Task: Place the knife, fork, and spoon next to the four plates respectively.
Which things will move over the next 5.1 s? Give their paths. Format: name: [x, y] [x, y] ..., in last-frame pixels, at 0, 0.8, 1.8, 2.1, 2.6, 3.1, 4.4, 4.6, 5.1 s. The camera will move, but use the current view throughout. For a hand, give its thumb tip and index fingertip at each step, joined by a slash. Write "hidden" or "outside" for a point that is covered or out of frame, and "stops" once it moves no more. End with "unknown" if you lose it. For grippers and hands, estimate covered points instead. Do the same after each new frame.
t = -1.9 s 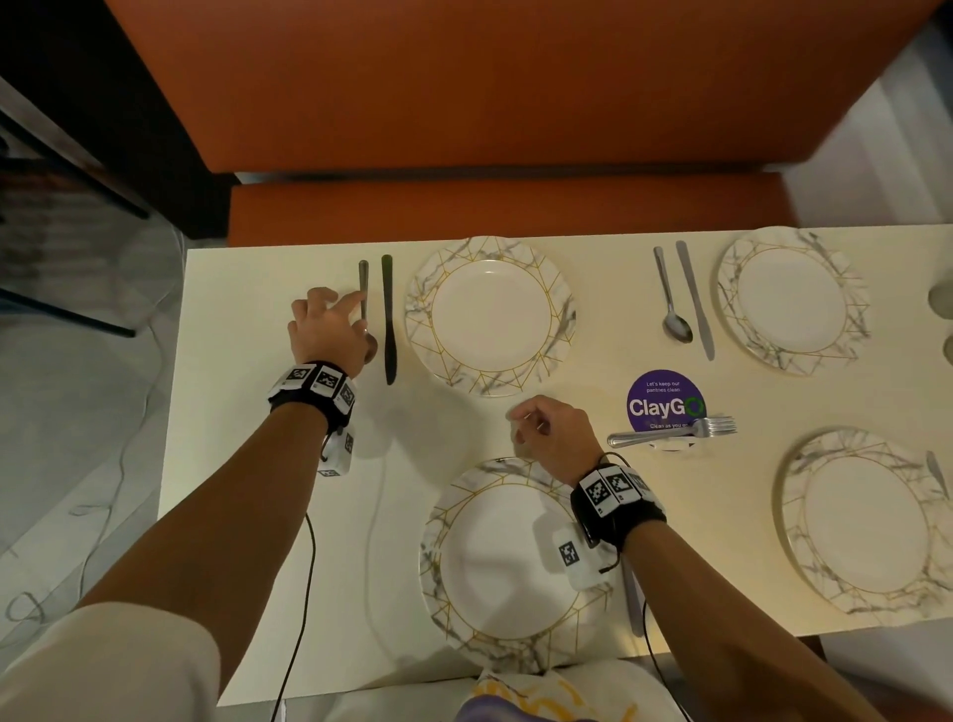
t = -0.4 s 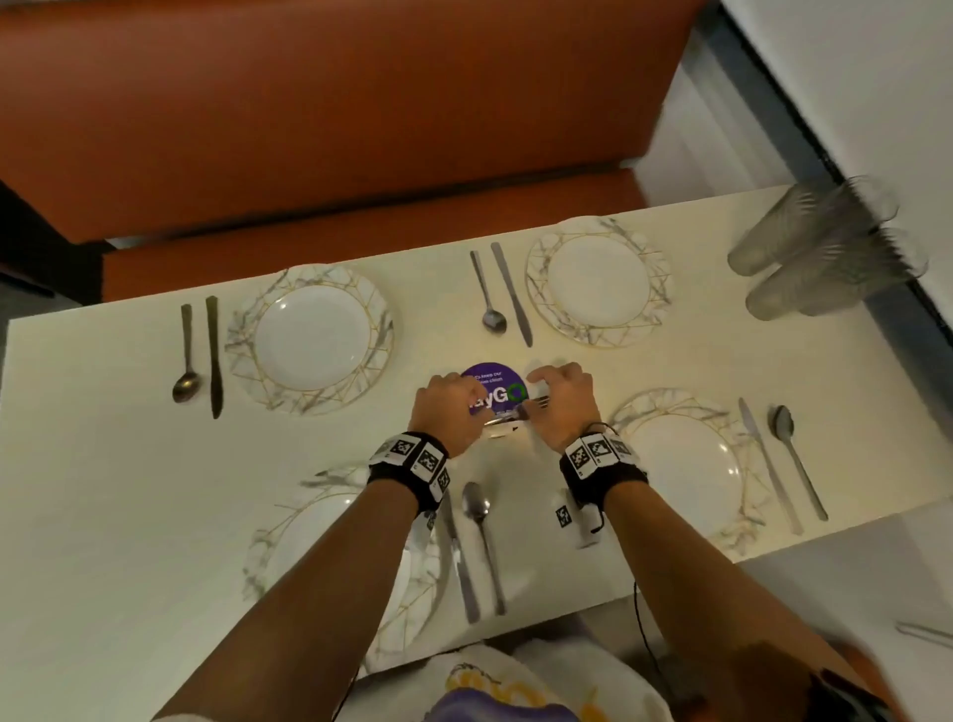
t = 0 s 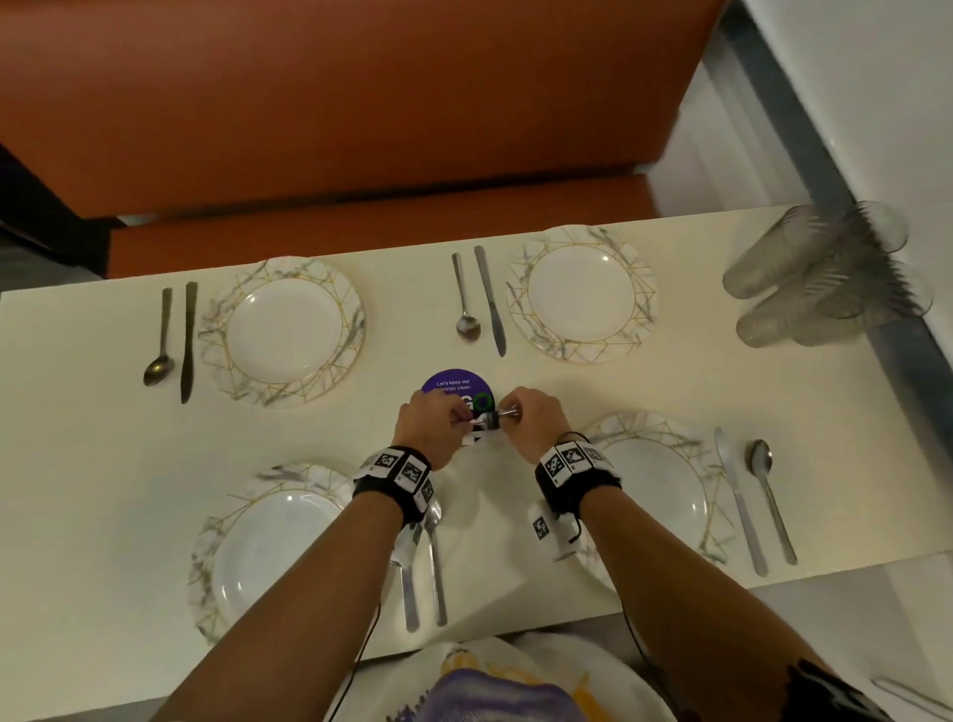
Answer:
silver fork: hidden hidden [151, 557] [157, 585] [161, 588] [172, 588] stops
silver fork: hidden hidden hidden hidden hidden hidden hidden [558, 473] [532, 475]
silver fork: [488, 417] [428, 381] [270, 523] [277, 537] [284, 542] [294, 545] [566, 450] [574, 455] [590, 452]
left hand: [469, 420]/[471, 418] [422, 379]/[427, 380] [153, 552]/[165, 544] [160, 569]/[167, 575] [165, 578]/[173, 578] [137, 562]/[141, 550] [562, 468]/[559, 452] [564, 471]/[563, 459] [530, 482]/[540, 479]
right hand: [508, 418]/[505, 411] [431, 358]/[435, 360] [253, 509]/[247, 510] [261, 521]/[253, 524] [267, 526]/[261, 527] [277, 528]/[271, 535] [571, 423]/[566, 428] [576, 429]/[571, 432] [598, 423]/[587, 428]

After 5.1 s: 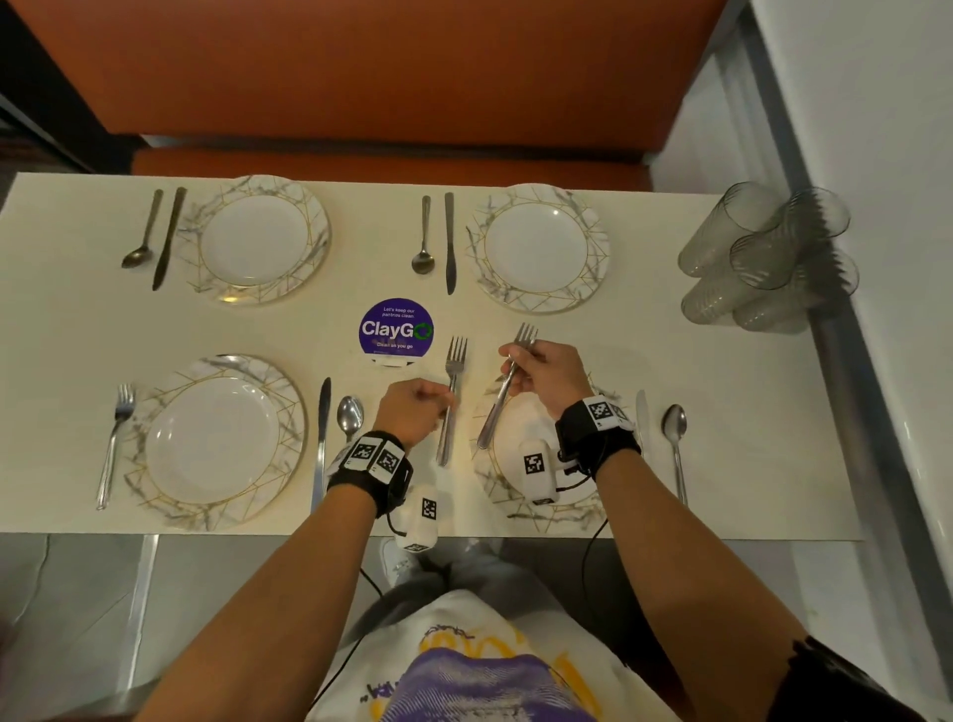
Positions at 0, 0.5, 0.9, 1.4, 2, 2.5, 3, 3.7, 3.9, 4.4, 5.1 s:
silver fork: [450, 397] [456, 441] [454, 445] [453, 455] stops
silver fork: [506, 384] [512, 400] [509, 406] [490, 388] [410, 315] [471, 315] [559, 275] [556, 271] [553, 270] [549, 280] [414, 305]
left hand: [444, 401]/[453, 398] [452, 438]/[450, 439] [448, 443]/[447, 443] [472, 384]/[466, 392] [393, 306]/[385, 290] [466, 295]/[459, 283] [558, 253]/[553, 249] [553, 248]/[550, 251] [549, 249]/[547, 249] [540, 266]/[544, 260] [403, 284]/[410, 283]
right hand: [512, 352]/[502, 357] [519, 367]/[511, 370] [515, 374]/[507, 379] [500, 356]/[494, 358] [453, 351]/[461, 343] [480, 330]/[484, 327] [616, 267]/[616, 263] [622, 252]/[620, 256] [622, 250]/[619, 254] [632, 234]/[623, 229] [423, 319]/[426, 319]

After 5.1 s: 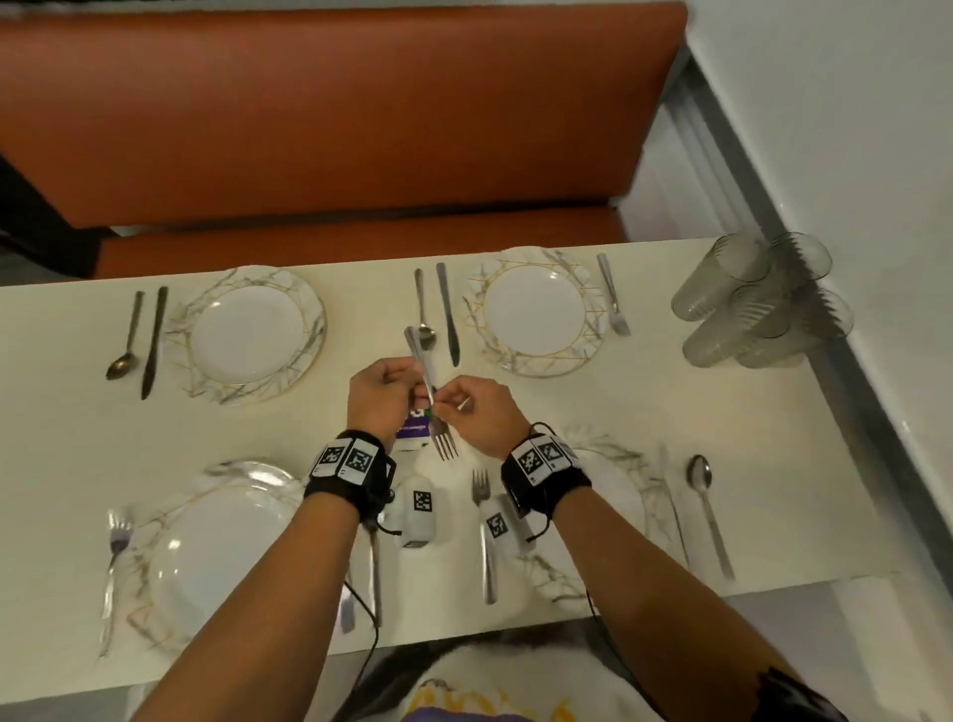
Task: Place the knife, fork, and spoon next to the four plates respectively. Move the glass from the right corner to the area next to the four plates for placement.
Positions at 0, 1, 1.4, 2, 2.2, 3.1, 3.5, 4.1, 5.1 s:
silver fork: [430, 393] [346, 328] [344, 319] stops
ribbed drinking glass: [733, 327] [733, 327] [733, 327] [733, 327] [733, 327] [733, 327] [733, 327] [735, 323] [551, 330]
ribbed drinking glass: [800, 327] [800, 327] [800, 327] [800, 327] [800, 327] [800, 327] [800, 327] [776, 327] [614, 328]
left hand: [415, 372]/[422, 369] [297, 423]/[303, 422] [295, 418]/[305, 417] [290, 416]/[300, 415] [286, 414]/[297, 412] [395, 430]/[398, 433] [601, 385]/[601, 381] [771, 350]/[797, 288] [591, 337]/[552, 273]
right hand: [440, 405]/[442, 404] [354, 337]/[349, 344] [345, 326]/[350, 337] [343, 327]/[351, 339] [348, 331]/[349, 341] [464, 411]/[453, 411] [659, 387]/[646, 379] [821, 348]/[824, 290] [627, 345]/[647, 281]

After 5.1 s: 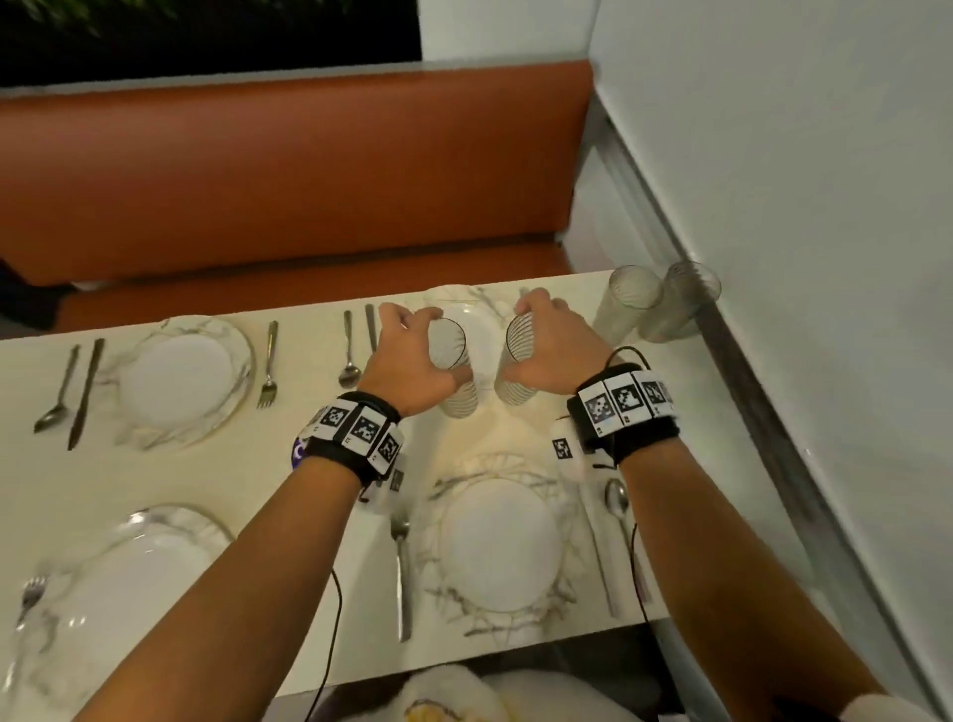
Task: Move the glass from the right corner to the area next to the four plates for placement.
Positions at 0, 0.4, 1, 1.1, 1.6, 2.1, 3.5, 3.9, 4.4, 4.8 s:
ribbed drinking glass: [453, 365] [205, 422] [128, 455] [124, 456] [49, 447] [47, 447] [46, 467] stops
ribbed drinking glass: [520, 359] [262, 427] [190, 458] [196, 458] [209, 459] [221, 469] [206, 480] stops
ribbed drinking glass: [625, 304] [625, 304] [625, 304] [625, 304] [625, 304] [625, 304] [625, 304] [625, 304] [624, 306] [563, 321]
ribbed drinking glass: [679, 301] [679, 301] [679, 301] [679, 301] [679, 301] [679, 301] [679, 301] [657, 300] [645, 310] [614, 324]
left hand: [476, 371]/[442, 312] [205, 436]/[152, 390] [130, 476]/[59, 430] [122, 466]/[43, 444] [47, 456]/outside [50, 462]/outside [417, 346]/[392, 299] [642, 310]/[618, 269] [649, 322]/[644, 271] [597, 325]/[574, 277]
right hand: [505, 376]/[525, 315] [232, 462]/[239, 396] [107, 489]/[158, 421] [110, 477]/[161, 425] [125, 476]/[176, 435] [141, 489]/[188, 449] [495, 368]/[508, 354] [662, 313]/[677, 276] [676, 314]/[674, 264] [642, 323]/[645, 275]

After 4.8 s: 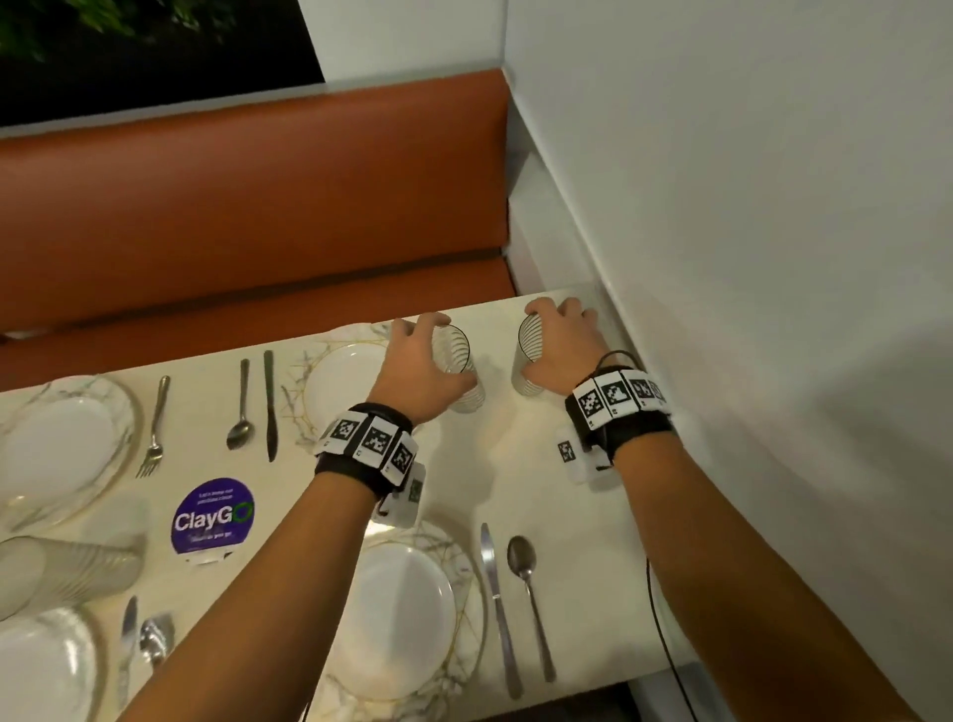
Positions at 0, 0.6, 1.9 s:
ribbed drinking glass: [456, 365] [283, 461] [285, 464]
ribbed drinking glass: [533, 354] [440, 438] [487, 461]
left hand: [474, 376]/[450, 322] [287, 484]/[238, 431] [285, 503]/[236, 463]
right hand: [529, 368]/[533, 313] [391, 483]/[399, 419] [406, 484]/[444, 454]

